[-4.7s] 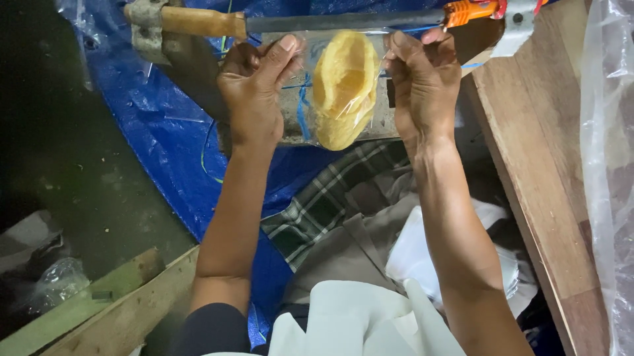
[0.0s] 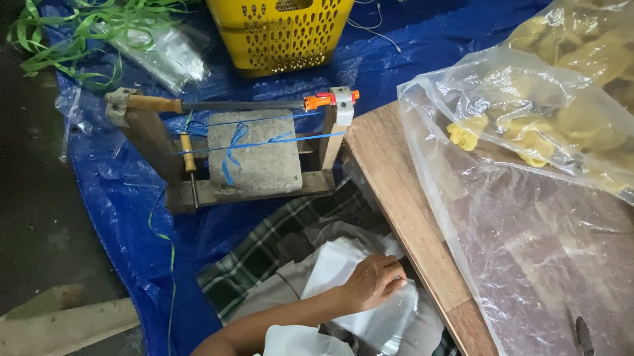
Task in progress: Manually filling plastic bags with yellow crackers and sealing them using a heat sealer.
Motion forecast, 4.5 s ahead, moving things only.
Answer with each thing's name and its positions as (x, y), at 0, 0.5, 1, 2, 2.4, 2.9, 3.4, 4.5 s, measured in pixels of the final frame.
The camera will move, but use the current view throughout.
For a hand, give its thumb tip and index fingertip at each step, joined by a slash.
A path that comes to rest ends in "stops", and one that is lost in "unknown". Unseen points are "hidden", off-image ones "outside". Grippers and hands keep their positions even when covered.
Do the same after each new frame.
small clear plastic bag: (365, 297) (363, 298) (376, 302) (495, 314) (512, 328) (441, 308) (433, 312) (522, 317)
metal tongs: (584, 338) (584, 338) (584, 338) (584, 338) (584, 338) (584, 338) (584, 338) outside
left hand: (400, 281)/(398, 281) (399, 282)/(396, 282) (397, 282)/(400, 281) (511, 305)/(507, 304) (511, 321)/(518, 318) (464, 310)/(459, 311) (451, 302)/(446, 301) (544, 314)/(550, 308)

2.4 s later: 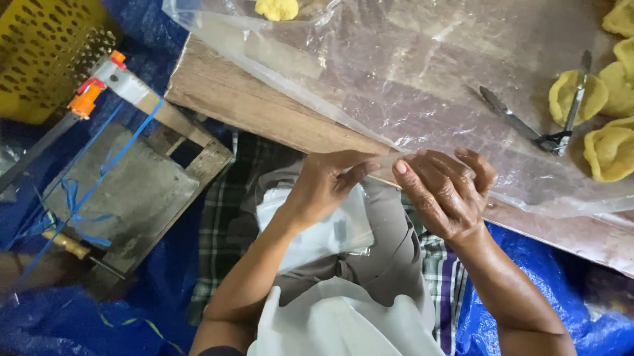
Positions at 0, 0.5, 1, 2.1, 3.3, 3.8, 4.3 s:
small clear plastic bag: (376, 173) (343, 195) (350, 197) (412, 139) (404, 151) (367, 150) (380, 159)
metal tongs: (547, 119) (547, 119) (547, 119) (510, 122) (577, 123) (538, 108) (540, 121)
round yellow cracker: (578, 97) (578, 97) (578, 97) (578, 97) (578, 97) (539, 98) (555, 163)
left hand: (376, 166)/(380, 158) (359, 180)/(359, 182) (356, 177)/(355, 178) (423, 123)/(428, 111) (410, 132)/(417, 127) (359, 133)/(362, 132) (369, 141)/(375, 136)
right hand: (407, 176)/(391, 163) (442, 173)/(422, 159) (458, 159)/(463, 146) (492, 135)/(536, 106) (559, 132)/(632, 87) (551, 126)/(580, 70) (557, 137)/(556, 52)

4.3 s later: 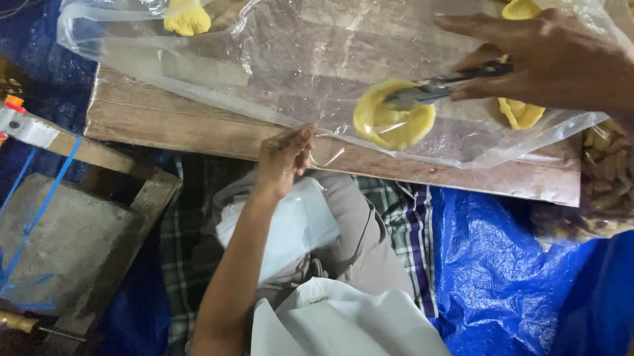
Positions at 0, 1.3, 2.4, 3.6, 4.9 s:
small clear plastic bag: (322, 150) (377, 180) (350, 157) (348, 177) (346, 178)
metal tongs: (448, 84) (518, 110) (477, 94) (412, 137) (468, 84)
round yellow cracker: (393, 115) (394, 183) (361, 164) (328, 203) (347, 210)
curled yellow cracker: (520, 111) (520, 111) (449, 53) (359, 173) (351, 180)
folded yellow cracker: (548, 77) (548, 77) (548, 77) (548, 77) (407, 86)
left hand: (306, 134)/(312, 128) (360, 198)/(378, 173) (333, 162)/(343, 130) (344, 167)/(362, 143) (345, 202)/(341, 163)
right hand: (466, 96)/(447, 19) (530, 130)/(541, 60) (478, 106)/(502, 81) (422, 137)/(401, 107) (482, 104)/(495, 55)

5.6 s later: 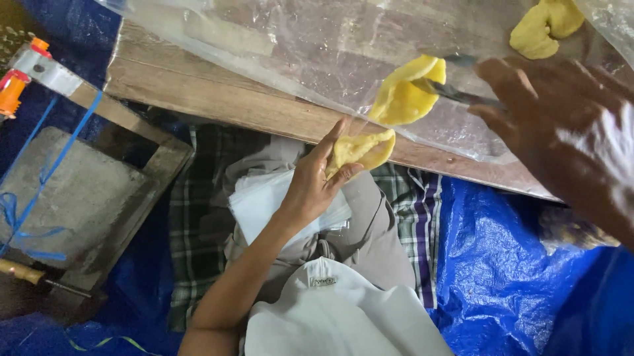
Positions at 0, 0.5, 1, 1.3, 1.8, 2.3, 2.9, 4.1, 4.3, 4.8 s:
small clear plastic bag: (361, 148) (365, 154) (371, 152) (376, 154) (365, 149) (359, 191) (357, 181) (337, 235) (334, 240) (308, 222)
metal tongs: (464, 84) (462, 101) (464, 96) (446, 125) (450, 115) (411, 146) (444, 77) (451, 92) stops
round yellow cracker: (355, 160) (361, 167) (366, 164) (371, 170) (357, 171) (351, 213) (353, 205) (338, 251) (334, 256) (311, 247)
curled yellow cracker: (365, 149) (370, 158) (374, 155) (379, 161) (363, 166) (354, 203) (355, 195) (340, 241) (337, 246) (309, 230)
folded yellow cracker: (407, 91) (411, 109) (410, 104) (391, 127) (373, 134) (358, 176) (353, 159) (335, 219) (331, 224) (297, 196)
left hand: (361, 171)/(346, 121) (366, 175)/(349, 128) (370, 175)/(349, 128) (374, 178)/(355, 131) (361, 185)/(347, 137) (348, 220)/(343, 162) (358, 210)/(351, 163) (340, 238)/(339, 204) (334, 236)/(337, 203) (283, 183)/(300, 175)
right hand: (482, 107)/(482, 66) (481, 127)/(484, 84) (490, 126)/(493, 91) (474, 137)/(472, 125) (477, 139)/(476, 120) (449, 146)/(437, 161) (420, 89)/(461, 57) (346, 207)/(337, 158) (348, 217)/(333, 166) (331, 177)/(338, 143)

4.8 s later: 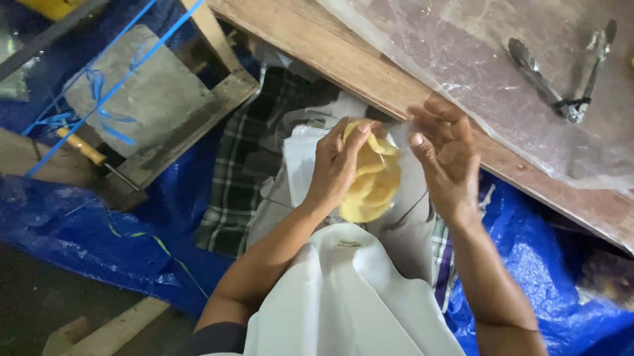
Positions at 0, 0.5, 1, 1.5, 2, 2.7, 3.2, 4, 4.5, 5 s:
small clear plastic bag: (371, 173) (372, 169) (344, 140) (298, 112) (252, 102) (186, 106) (171, 116) (135, 114) (163, 127) (130, 114)
round yellow cracker: (368, 198) (370, 198) (345, 171) (302, 141) (264, 133) (198, 133) (185, 140) (143, 130) (184, 154) (156, 137)
curled yellow cracker: (371, 181) (372, 180) (342, 153) (300, 125) (257, 116) (193, 119) (178, 128) (138, 121) (170, 138) (140, 124)
folded yellow cracker: (369, 144) (374, 144) (335, 119) (289, 96) (237, 84) (176, 95) (159, 104) (125, 103) (138, 108) (108, 101)
left hand: (363, 125)/(376, 126) (352, 115)/(372, 120) (300, 90)/(319, 87) (246, 79)/(255, 60) (182, 71)/(195, 55) (128, 89)/(119, 69) (105, 109)/(99, 88) (88, 121)/(65, 103) (78, 104)/(77, 119) (48, 108)/(45, 143)
right hand: (416, 130)/(434, 98) (400, 120)/(407, 107) (385, 81)/(376, 84) (330, 46)/(321, 55) (282, 30)/(276, 40) (215, 37)/outside (212, 64)/(175, 13) (181, 77)/(135, 12) (152, 57)/(165, 23) (128, 48)/(150, 32)

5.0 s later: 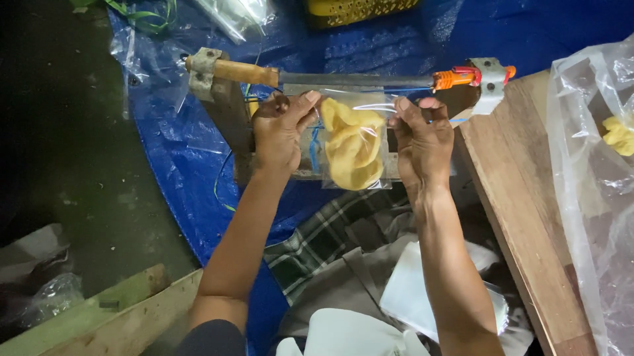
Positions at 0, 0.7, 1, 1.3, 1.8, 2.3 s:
small clear plastic bag: (355, 138) (352, 136) (351, 134) (363, 155) (404, 238) (488, 249)
round yellow cracker: (355, 166) (352, 163) (351, 163) (364, 173) (405, 246) (508, 273)
curled yellow cracker: (354, 149) (352, 145) (350, 145) (362, 161) (403, 239) (488, 252)
folded yellow cracker: (351, 119) (348, 114) (346, 112) (356, 140) (400, 227) (456, 229)
left hand: (313, 94)/(284, 109) (310, 91)/(281, 109) (307, 88)/(279, 107) (313, 116)/(296, 121) (393, 239)/(404, 227) (373, 243)/(370, 240)
right hand: (402, 101)/(424, 102) (399, 93)/(420, 97) (398, 93)/(415, 98) (414, 123)/(435, 113) (436, 231)/(460, 193) (625, 186)/(545, 171)

